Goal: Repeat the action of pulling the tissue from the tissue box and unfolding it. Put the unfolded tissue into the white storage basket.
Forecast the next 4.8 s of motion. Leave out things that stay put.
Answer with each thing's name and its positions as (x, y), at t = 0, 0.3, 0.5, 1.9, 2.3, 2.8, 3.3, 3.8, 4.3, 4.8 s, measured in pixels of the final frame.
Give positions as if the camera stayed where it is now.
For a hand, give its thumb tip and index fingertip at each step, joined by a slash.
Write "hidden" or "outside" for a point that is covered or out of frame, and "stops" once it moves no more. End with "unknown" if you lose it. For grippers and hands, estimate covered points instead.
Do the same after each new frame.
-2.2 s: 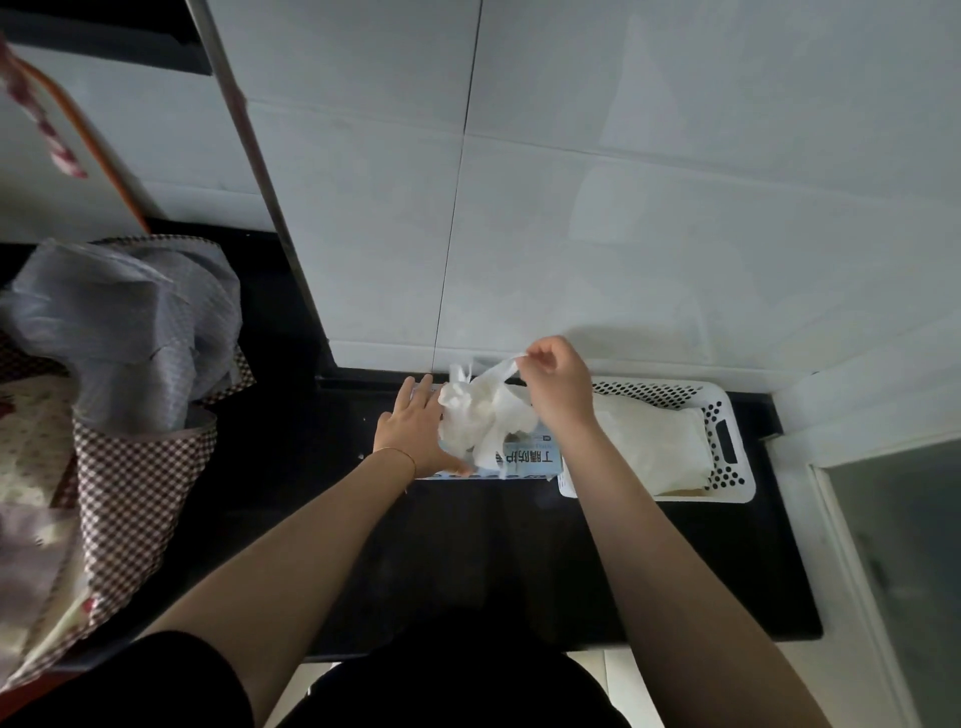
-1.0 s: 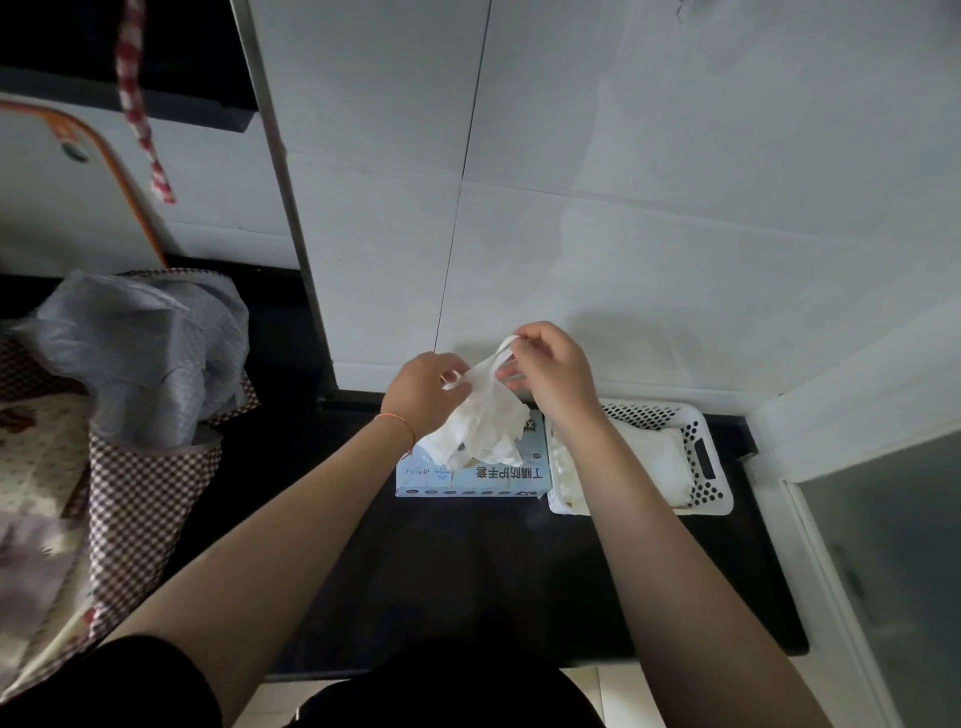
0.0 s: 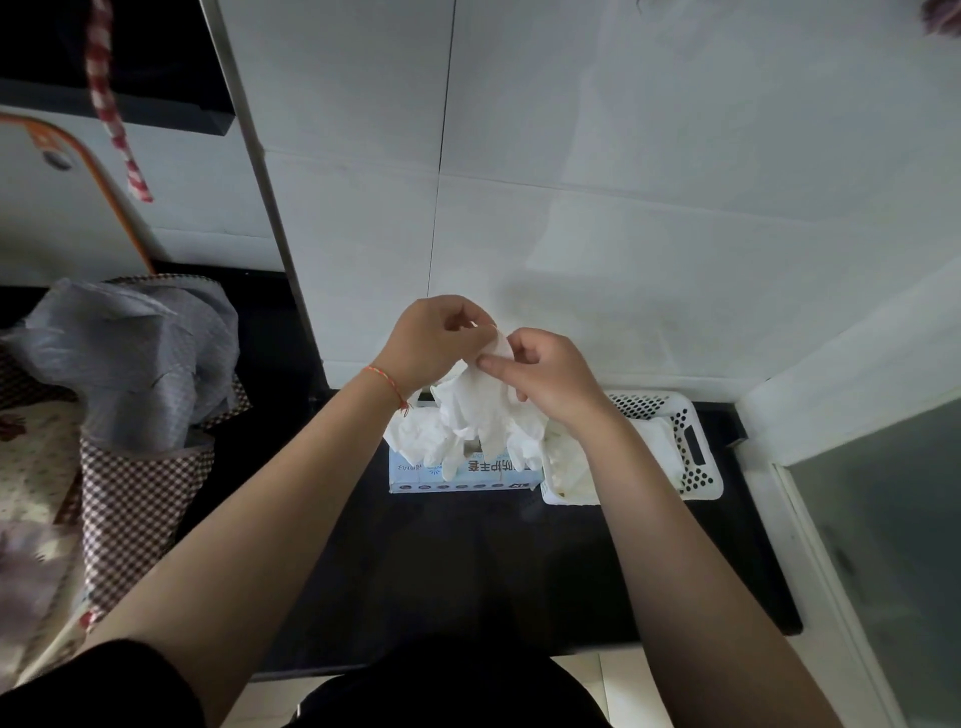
white disposable glove: (478, 390) (494, 409) (485, 410) (599, 388) (606, 396) (629, 435) (641, 446) (632, 449) stops
white disposable glove: hidden hidden hidden hidden hidden hidden hidden hidden (505, 416) (492, 392)
left hand: (485, 334)/(491, 336) (504, 352)/(507, 356) (515, 356)/(515, 356) (561, 406)/(555, 406) (572, 372)/(565, 372) (596, 409)/(596, 410) (623, 474)/(617, 423) (620, 435)/(600, 415) (497, 409)/(489, 409) (478, 353)/(469, 352)
right hand: (478, 358)/(517, 370) (501, 347)/(508, 343) (491, 384)/(494, 367) (633, 361)/(635, 370) (662, 387)/(655, 379) (689, 446)/(662, 431) (679, 449)/(660, 433) (662, 438)/(653, 420) (571, 428)/(568, 424) (556, 394)/(550, 390)

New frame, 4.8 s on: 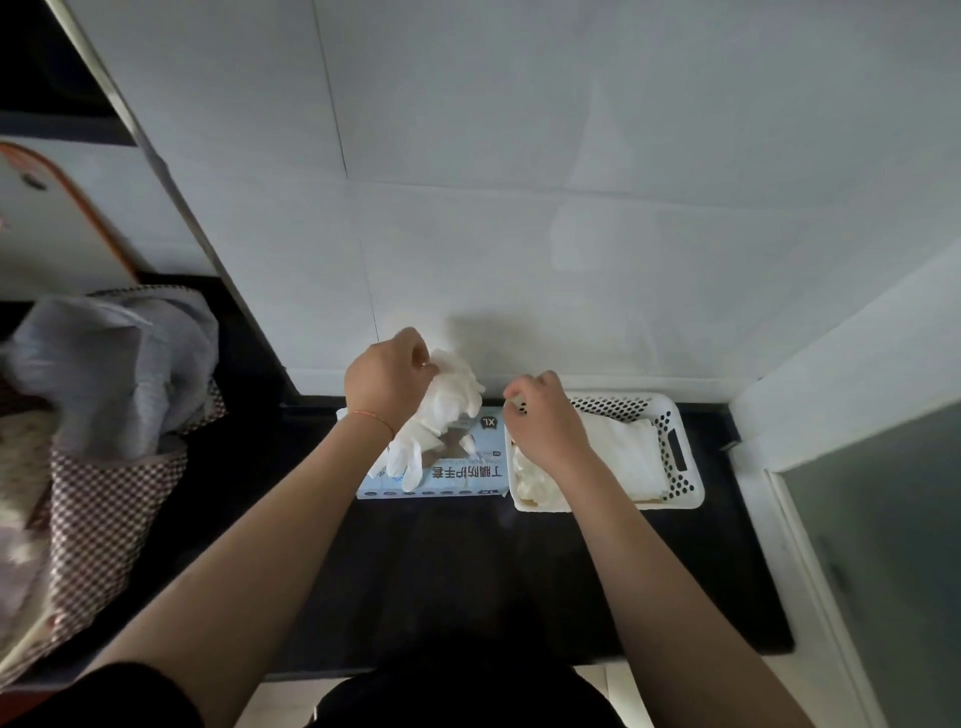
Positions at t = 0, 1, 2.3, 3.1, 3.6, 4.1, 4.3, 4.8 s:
white disposable glove: (444, 398) (464, 394) (521, 440) (601, 451) (599, 455) (582, 460) stops
left hand: (428, 357)/(421, 357) (442, 332)/(424, 333) (501, 413)/(485, 424) (588, 416)/(573, 398) (593, 493)/(585, 425) (599, 490)/(588, 427) (580, 448)/(573, 407) (427, 414)/(419, 406)
right hand: (511, 398)/(508, 394) (501, 371)/(499, 377) (577, 383)/(580, 387) (638, 428)/(642, 430) (651, 463)/(639, 444) (634, 447)/(630, 440) (598, 422)/(594, 407) (494, 389)/(490, 401)

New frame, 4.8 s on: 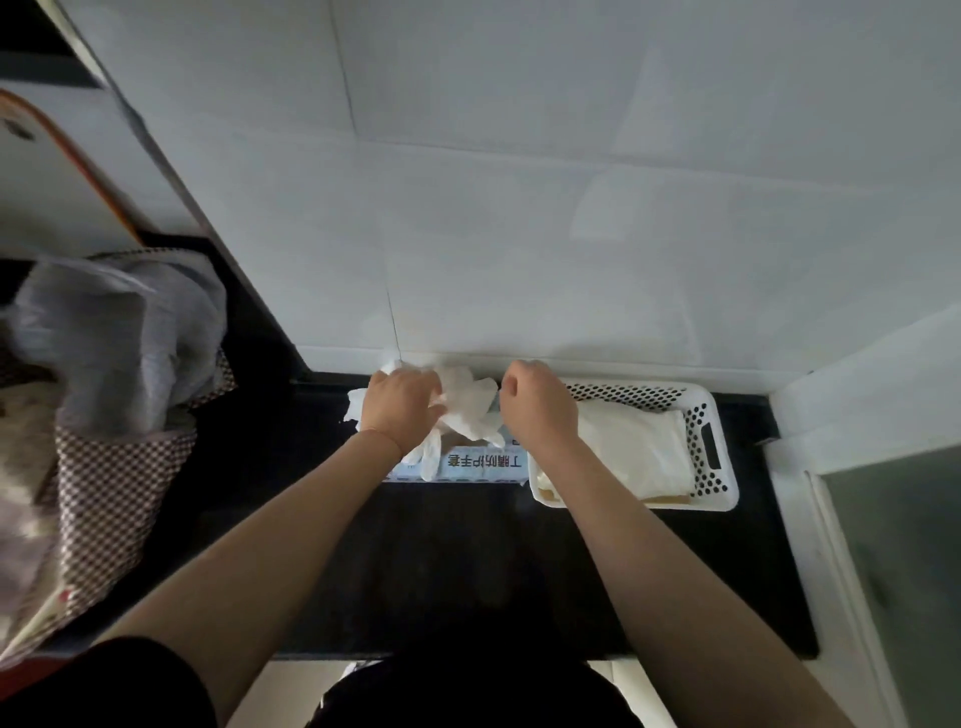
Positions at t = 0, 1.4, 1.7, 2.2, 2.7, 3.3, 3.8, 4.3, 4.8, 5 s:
white disposable glove: (458, 399) (432, 384) (452, 438) (480, 411) (532, 454) (634, 445) (657, 449) (626, 461) stops
left hand: (444, 401)/(436, 392) (428, 336)/(414, 344) (491, 358)/(478, 364) (482, 390)/(458, 404) (520, 399)/(505, 416) (587, 397)/(584, 404) (633, 472)/(624, 421) (617, 486)/(612, 416) (597, 443)/(588, 396) (486, 408)/(480, 385)
right hand: (517, 378)/(512, 391) (497, 376)/(491, 365) (484, 333)/(497, 363) (541, 330)/(535, 332) (624, 390)/(620, 400) (686, 418)/(688, 424) (674, 442)/(678, 422) (683, 463)/(673, 447) (629, 412)/(628, 399) (561, 411)/(553, 395)

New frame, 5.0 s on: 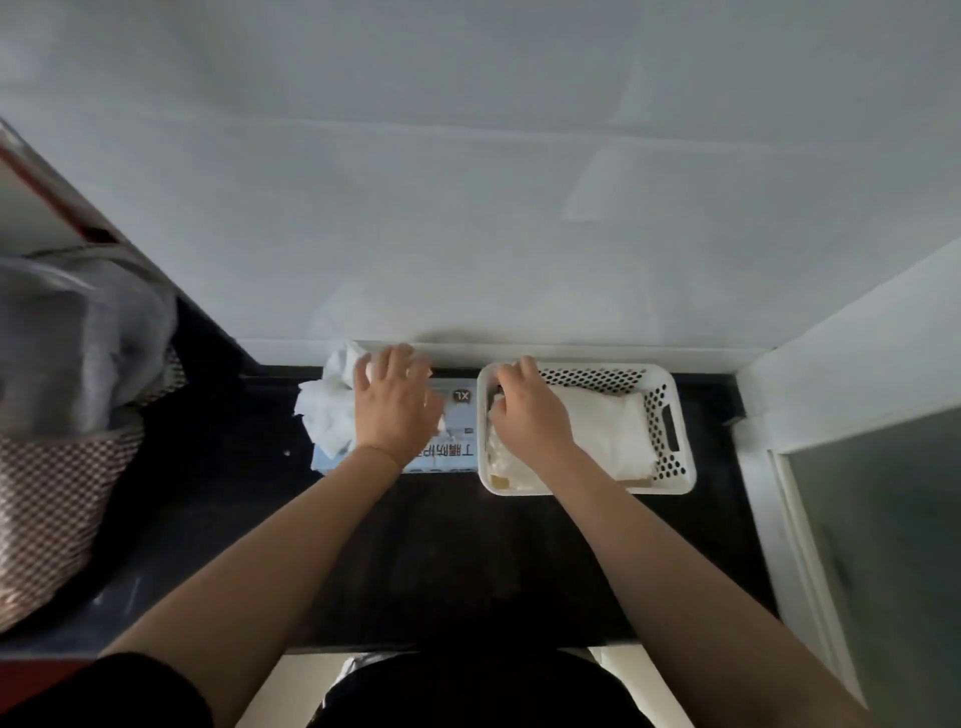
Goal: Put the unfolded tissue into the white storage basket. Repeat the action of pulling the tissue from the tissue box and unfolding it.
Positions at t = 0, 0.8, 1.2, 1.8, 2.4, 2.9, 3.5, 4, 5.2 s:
white disposable glove: hidden (370, 374) (404, 388) (438, 411) (467, 410) (548, 439) (587, 436) (561, 437) (561, 437)
white disposable glove: hidden hidden hidden hidden hidden (342, 420) (342, 420) (342, 420) (357, 385)
left hand: (428, 396)/(421, 373) (359, 314)/(359, 332) (344, 383)/(345, 357) (436, 380)/(423, 371) (452, 375)/(446, 384) (528, 386)/(523, 403) (579, 467)/(576, 403) (568, 479)/(565, 399) (340, 355)/(344, 358)
right hand: (504, 396)/(497, 380) (393, 355)/(406, 367) (437, 375)/(438, 366) (447, 314)/(444, 325) (558, 340)/(546, 356) (627, 397)/(627, 403) (629, 410)/(634, 382) (633, 422)/(630, 406) (395, 385)/(395, 358)

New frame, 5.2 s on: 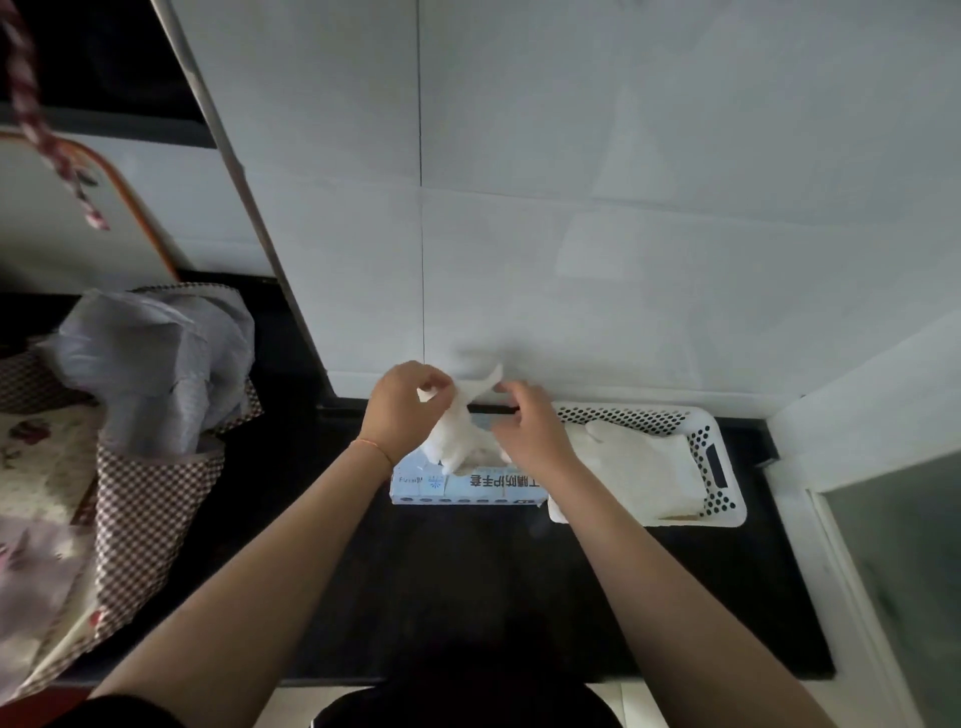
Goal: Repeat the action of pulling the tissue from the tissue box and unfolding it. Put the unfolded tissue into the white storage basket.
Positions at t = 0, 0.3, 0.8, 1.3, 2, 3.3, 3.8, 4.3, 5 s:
white disposable glove: (459, 413) (466, 389) (490, 387) (526, 397) (565, 450) (630, 476) stops
left hand: (448, 385)/(450, 389) (443, 351)/(458, 361) (467, 357)/(472, 367) (498, 380)/(491, 393) (556, 404)/(555, 410) (624, 508)/(615, 442) (535, 445)/(536, 422) (426, 453)/(424, 453) (476, 401)/(471, 370)
right hand: (491, 414)/(488, 391) (479, 380)/(509, 335) (511, 337)/(522, 359) (523, 315)/(537, 336) (642, 398)/(646, 426) (687, 473)/(686, 463) (601, 438)/(598, 434) (478, 465)/(482, 457) (455, 373)/(459, 380)

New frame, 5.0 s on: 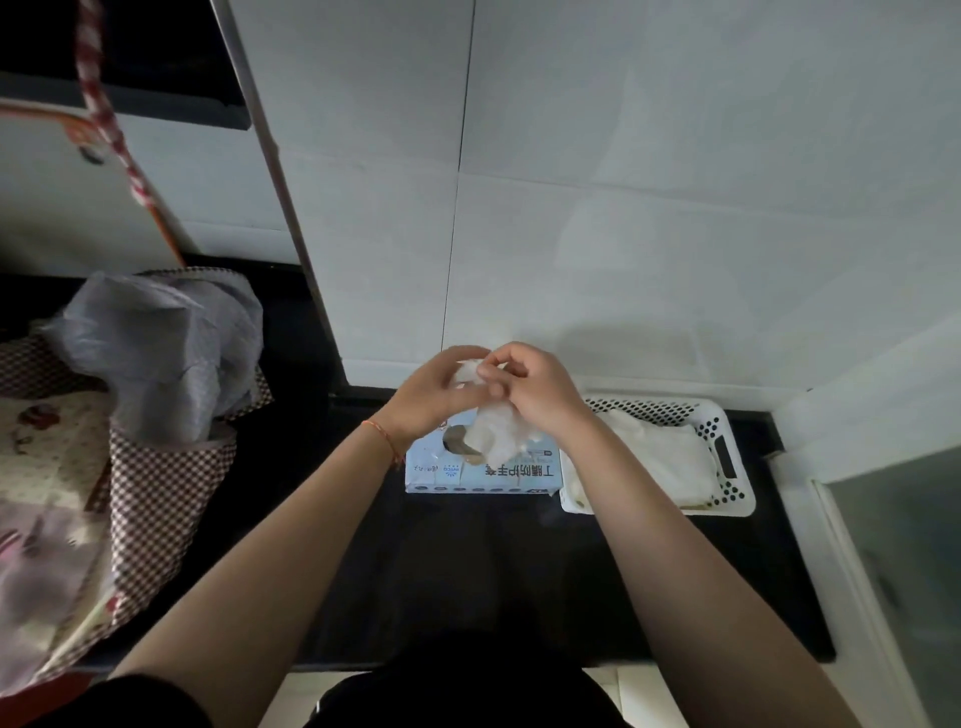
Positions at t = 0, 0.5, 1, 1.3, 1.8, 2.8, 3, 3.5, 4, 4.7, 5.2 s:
white disposable glove: (493, 420) (487, 393) (531, 415) (567, 414) (619, 454) (645, 459) stops
left hand: (500, 392)/(494, 361) (457, 388)/(463, 395) (519, 392)/(489, 405) (537, 405)/(524, 426) (594, 407)/(587, 418) (638, 477)/(620, 427) (622, 446)/(594, 402) (468, 478)/(440, 403) (457, 474)/(426, 403) stops
right hand: (478, 364)/(482, 371) (520, 358)/(524, 355) (543, 337)/(546, 349) (597, 357)/(596, 368) (676, 421)/(671, 425) (657, 457)/(662, 433) (637, 421)/(635, 411) (477, 447)/(468, 437) (421, 432)/(432, 442) (511, 401)/(505, 409) (528, 388)/(531, 412)

